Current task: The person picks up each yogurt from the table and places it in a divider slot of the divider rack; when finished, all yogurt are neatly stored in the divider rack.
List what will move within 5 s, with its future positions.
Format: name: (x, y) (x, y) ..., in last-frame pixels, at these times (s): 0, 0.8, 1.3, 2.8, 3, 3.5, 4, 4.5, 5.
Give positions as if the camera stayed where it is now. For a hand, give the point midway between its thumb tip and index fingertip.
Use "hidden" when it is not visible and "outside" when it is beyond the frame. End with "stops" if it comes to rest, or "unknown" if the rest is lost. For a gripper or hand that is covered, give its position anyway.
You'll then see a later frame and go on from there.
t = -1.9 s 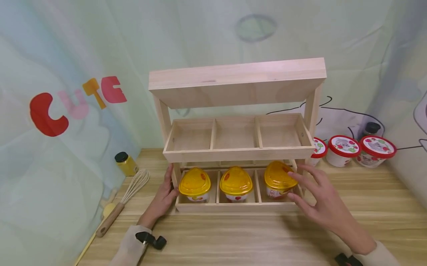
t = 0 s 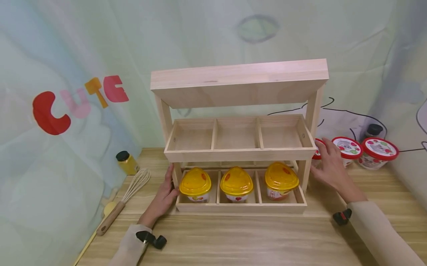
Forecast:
white yogurt cup with red lid: (318, 151) hidden hidden (329, 135) (334, 133) (345, 128) (347, 123) (336, 122) (311, 123)
right hand: (301, 153) (295, 156) (297, 153) (311, 138) (318, 136) (330, 133) (334, 130) (323, 129) (299, 127)

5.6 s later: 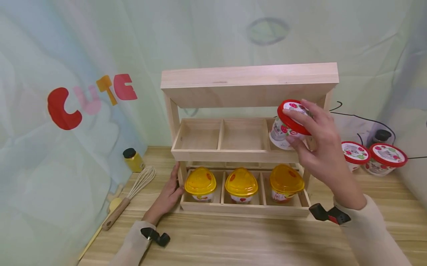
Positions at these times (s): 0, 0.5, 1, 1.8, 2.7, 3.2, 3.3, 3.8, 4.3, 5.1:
white yogurt cup with red lid: (290, 124) (269, 123) (250, 123) (222, 123) (200, 124) (197, 128) stops
right hand: (278, 126) (257, 125) (238, 125) (210, 124) (184, 127) (182, 133) (182, 134) (183, 138) (191, 133) (251, 133)

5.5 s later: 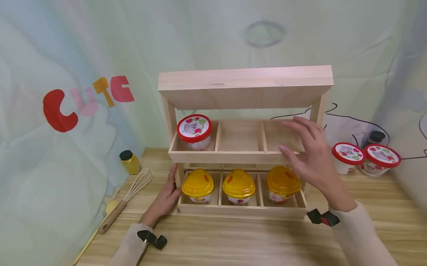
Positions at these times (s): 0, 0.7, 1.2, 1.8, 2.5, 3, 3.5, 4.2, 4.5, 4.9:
right hand: (273, 137) (306, 141) (320, 143) (324, 149) (322, 150) (322, 152) (323, 154) (325, 154) (326, 151) (327, 149)

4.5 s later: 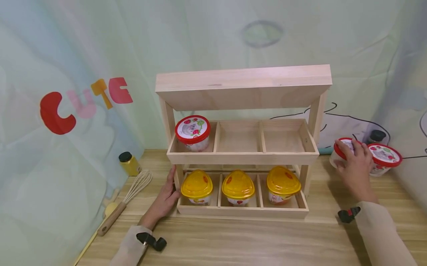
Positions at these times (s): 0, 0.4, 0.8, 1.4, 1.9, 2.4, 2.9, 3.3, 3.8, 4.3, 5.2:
white yogurt cup with red lid: (346, 154) (347, 152) (350, 146) (353, 139) (353, 134) (343, 132) (324, 129) (306, 127) (286, 124) (269, 121) (244, 126)
right hand: (326, 151) (327, 149) (331, 145) (332, 141) (334, 136) (325, 137) (308, 137) (291, 134) (270, 130) (254, 128) (227, 131)

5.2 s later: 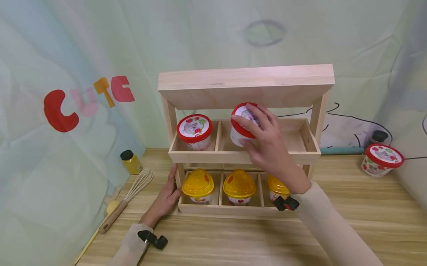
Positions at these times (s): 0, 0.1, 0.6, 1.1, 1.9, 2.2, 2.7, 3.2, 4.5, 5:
white yogurt cup with red lid: (246, 125) (245, 126) (241, 128) stops
right hand: (229, 131) (228, 132) (224, 135) (224, 136) (241, 134) (258, 136) (287, 137) (312, 143) (339, 155) (348, 154)

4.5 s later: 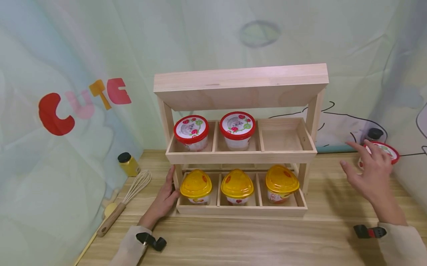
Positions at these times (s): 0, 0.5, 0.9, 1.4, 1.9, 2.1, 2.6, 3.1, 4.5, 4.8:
white yogurt cup with red lid: (378, 157) (378, 157) (376, 157) (375, 156) (375, 156) (375, 156) (375, 156) (376, 156) (373, 134) (371, 130)
right hand: (335, 153) (345, 152) (350, 152) (355, 152) (355, 151) (355, 151) (356, 151) (358, 152) (353, 131) (352, 127)

